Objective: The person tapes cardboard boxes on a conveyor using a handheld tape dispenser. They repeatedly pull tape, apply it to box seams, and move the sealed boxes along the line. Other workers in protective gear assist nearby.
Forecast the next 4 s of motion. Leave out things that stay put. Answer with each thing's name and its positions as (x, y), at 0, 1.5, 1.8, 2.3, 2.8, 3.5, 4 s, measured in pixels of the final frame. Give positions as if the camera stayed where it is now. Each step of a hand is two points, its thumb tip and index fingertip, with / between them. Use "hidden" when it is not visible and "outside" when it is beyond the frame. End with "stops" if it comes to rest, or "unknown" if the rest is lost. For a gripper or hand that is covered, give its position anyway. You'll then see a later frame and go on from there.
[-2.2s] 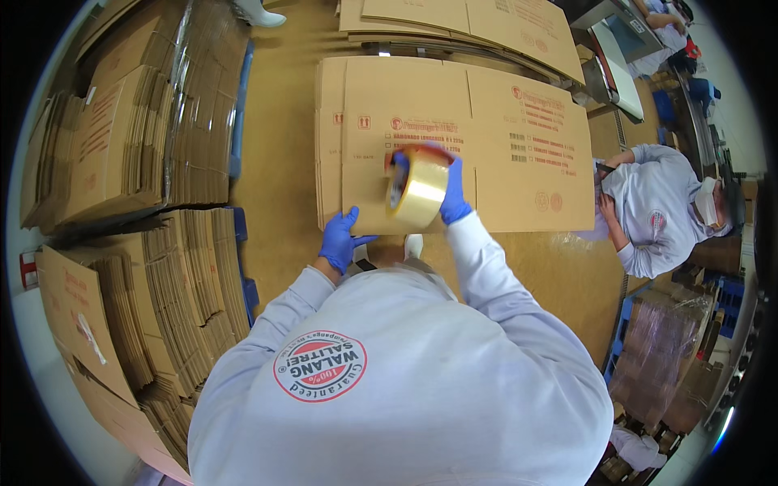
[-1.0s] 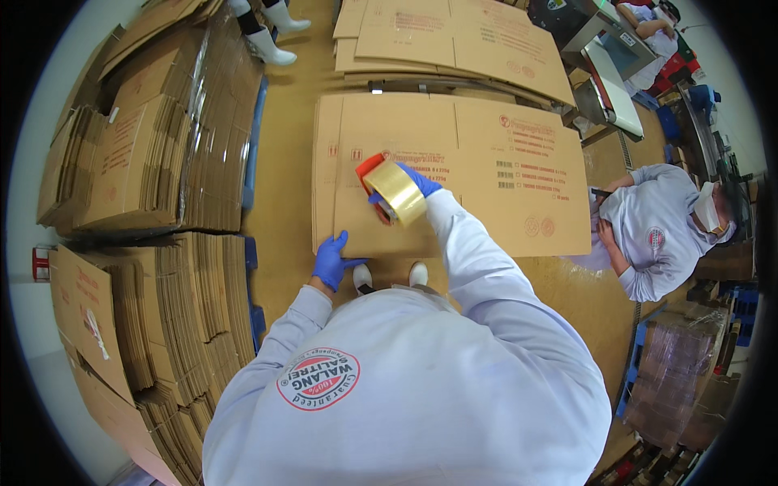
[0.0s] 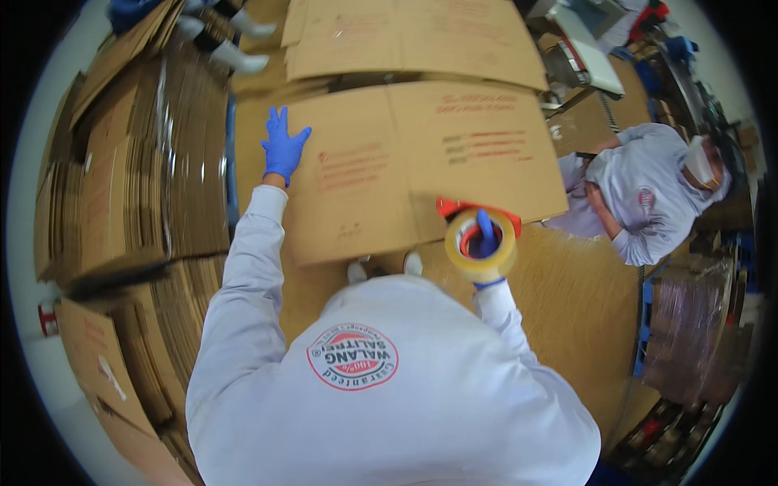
red tape dispenser with clear tape roll: (479, 238) (346, 229) (483, 233) (595, 266) (616, 300) (460, 200) (302, 212)
flattened cardboard box with red print: (407, 164) (407, 164) (420, 172) (456, 146) (411, 58) (370, 188) (379, 199)
left hand: (307, 134)/(281, 113) (319, 218)/(306, 192) (445, 237)/(447, 203) (465, 180)/(493, 165) (388, 13)/outside (302, 231)/(276, 217) (286, 264)/(285, 266)
right hand: (478, 221)/(477, 211) (335, 229)/(328, 228) (452, 219)/(455, 207) (582, 256)/(557, 237) (608, 295)/(586, 264) (454, 185)/(450, 176) (293, 196)/(290, 182)

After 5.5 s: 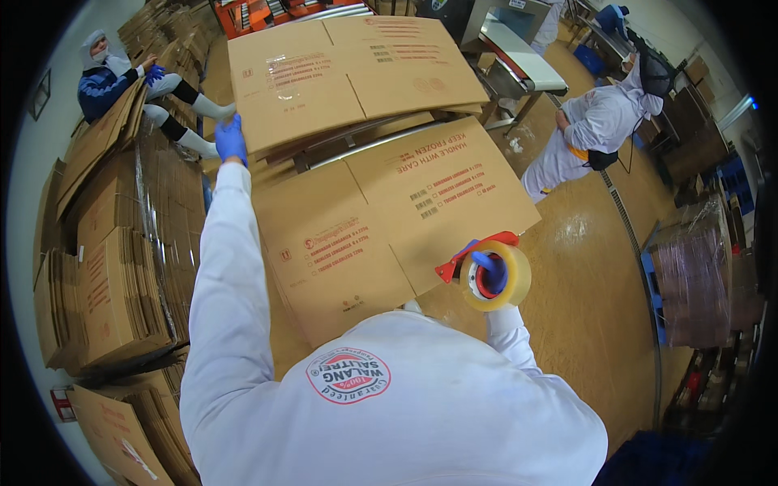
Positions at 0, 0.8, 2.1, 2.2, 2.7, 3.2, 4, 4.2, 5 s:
red tape dispenser with clear tape roll: (491, 272) (326, 246) (544, 284) (576, 296) (593, 260) (492, 255) (403, 265) (402, 269) (303, 253)
flattened cardboard box with red print: (383, 231) (383, 231) (383, 231) (402, 241) (362, 108) (389, 240) (388, 229) (386, 231) (365, 232)
left hand: (238, 112)/(230, 116) (314, 289)/(297, 270) (455, 290)/(457, 265) (466, 298)/(472, 277) (470, 253)/(419, 238) (395, 317)/(388, 303) (362, 345)/(344, 308) (362, 339)/(330, 308) (282, 294)/(282, 299)
right hand: (477, 257)/(484, 247) (315, 232)/(309, 224) (531, 274)/(527, 270) (568, 291)/(547, 283) (603, 238)/(568, 227) (472, 258)/(490, 232) (380, 279)/(389, 245) (384, 273)/(394, 246) (295, 231)/(291, 222)

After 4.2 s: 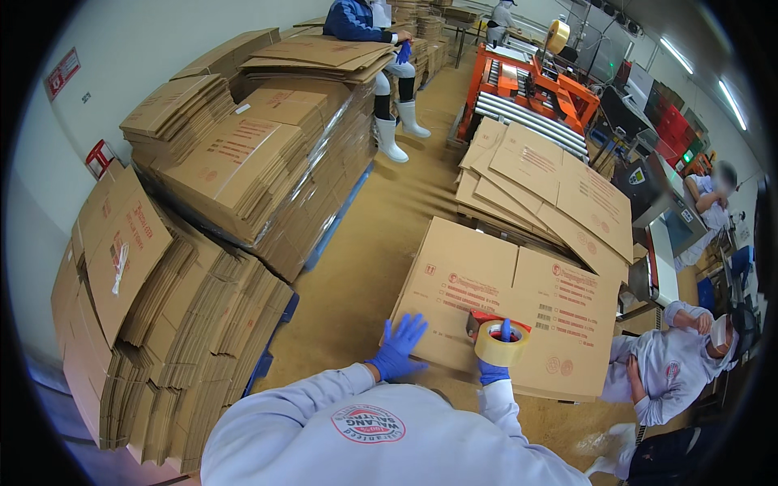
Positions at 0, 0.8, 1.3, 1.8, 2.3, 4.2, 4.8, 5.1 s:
red tape dispenser with clear tape roll: (500, 339) (438, 271) (420, 328) (413, 308) (509, 376) (492, 355) (633, 422) (634, 391)
flattened cardboard box with red print: (511, 304) (491, 298) (489, 297) (487, 302) (552, 186) (571, 201) stops
flattened cardboard box with red print: (479, 314) (479, 314) (479, 314) (479, 314) (479, 314) (479, 314) (515, 285) (535, 153)
left hand: (422, 368)/(424, 325) (389, 285)/(382, 289) (391, 282)/(384, 287) (385, 285)/(379, 288) (470, 148)/(463, 149) (444, 298)/(451, 271) (578, 360)/(605, 352) (603, 300)/(604, 253)
right hand: (484, 333)/(509, 318) (447, 252)/(449, 244) (417, 309)/(427, 302) (401, 309)/(404, 308) (499, 358)/(509, 353) (478, 351)/(482, 348) (640, 406)/(630, 383) (645, 379)/(637, 354)

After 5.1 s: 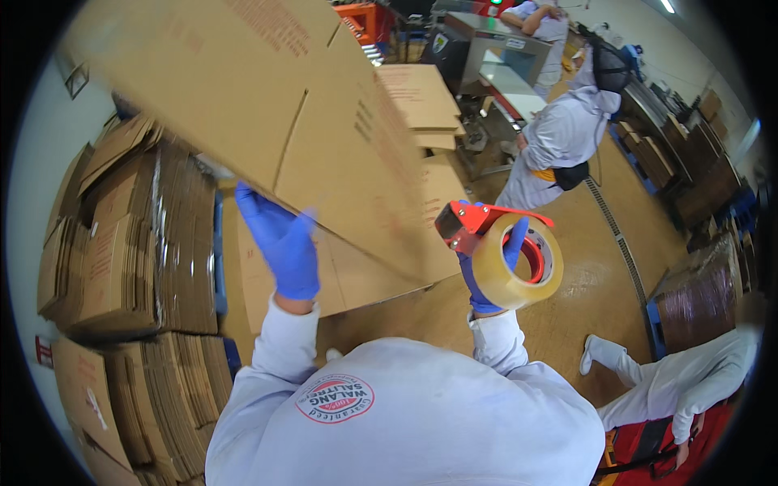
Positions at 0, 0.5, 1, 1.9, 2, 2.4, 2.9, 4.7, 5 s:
red tape dispenser with clear tape roll: (512, 255) (437, 232) (316, 241) (318, 234) (313, 242) (325, 265) (355, 289) (295, 270) (288, 279)
flattened cardboard box with red print: (286, 103) (362, 228) (362, 229) (376, 229) (374, 227) (376, 228) (356, 207) (351, 106) (351, 106)
left hand: (292, 210)/(260, 170) (267, 287)/(281, 283) (290, 289)/(300, 293) (294, 287)/(303, 293) (293, 287)/(302, 293) (292, 288)/(299, 295) (253, 282)/(261, 283) (292, 321)/(268, 291) (294, 324)/(272, 292)
right hand: (513, 235)/(485, 211) (413, 235)/(423, 211) (308, 216)/(307, 214) (309, 219)/(309, 213) (311, 228)/(311, 225) (314, 267)/(315, 261) (338, 285)/(338, 282) (287, 267)/(292, 261) (277, 286)/(277, 283)

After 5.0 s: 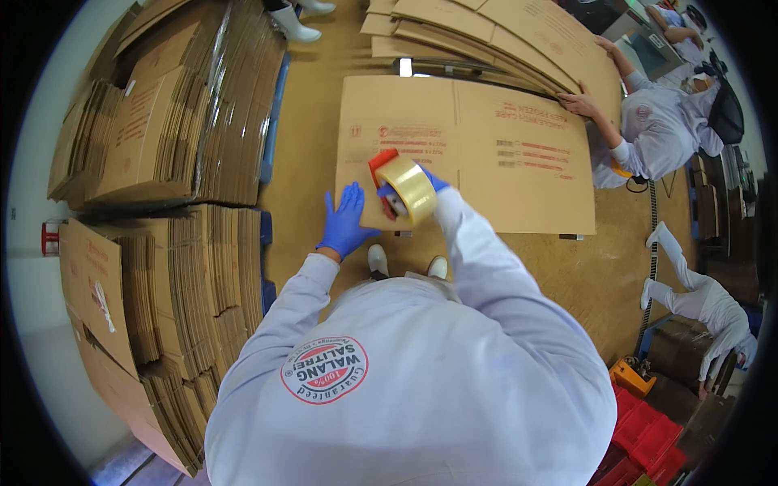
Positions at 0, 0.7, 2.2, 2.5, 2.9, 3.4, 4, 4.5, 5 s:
red tape dispenser with clear tape roll: (402, 187) (603, 289) (486, 177) (376, 159) (363, 164) (357, 185) (513, 230) (588, 226) (624, 222)
flattened cardboard box with red print: (458, 154) (454, 170) (430, 162) (429, 163) (429, 155) (424, 158) (392, 125) (439, 43) outside
left hand: (376, 233)/(359, 189) (473, 249)/(489, 233) (311, 206)/(321, 204) (323, 208)/(329, 209) (327, 205)/(332, 206) (324, 204)/(326, 203) (243, 178)/(260, 173) (203, 83)/(225, 75) outside
right hand: (385, 192)/(384, 186) (594, 271)/(591, 261) (488, 181)/(492, 153) (376, 135)/(371, 124) (357, 155)/(358, 142) (348, 179)/(354, 176) (485, 218)/(491, 216) (575, 208)/(582, 204) (617, 204)/(621, 200)

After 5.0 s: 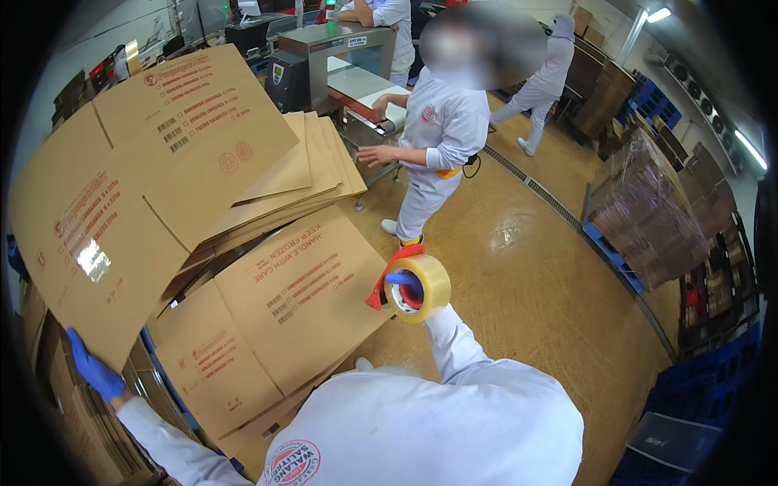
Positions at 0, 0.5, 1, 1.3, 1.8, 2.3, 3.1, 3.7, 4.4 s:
red tape dispenser with clear tape roll: (413, 286) (447, 295) (434, 296) (421, 290) (425, 300) (350, 290) (334, 390) (340, 380) (370, 364)
flattened cardboard box with red print: (134, 182) (207, 172) (210, 177) (208, 175) (197, 184) stops
flattened cardboard box with red print: (261, 322) (261, 322) (261, 322) (261, 322) (261, 322) (261, 322) (214, 374) (219, 369) (248, 348)
left hand: (71, 331)/(79, 317) (201, 220)/(182, 196) (295, 215)/(294, 170) (290, 199)/(286, 162) (295, 255)/(276, 226) (268, 395)/(235, 382) (209, 409)/(192, 403) (199, 411)/(192, 409) (199, 407)/(196, 408)
right hand: (387, 283)/(391, 271) (431, 282)/(439, 281) (420, 282)/(429, 281) (406, 278)/(413, 279) (413, 290)/(415, 286) (348, 290)/(349, 273) (312, 396)/(310, 376) (321, 386)/(320, 369) (348, 368)/(350, 345)

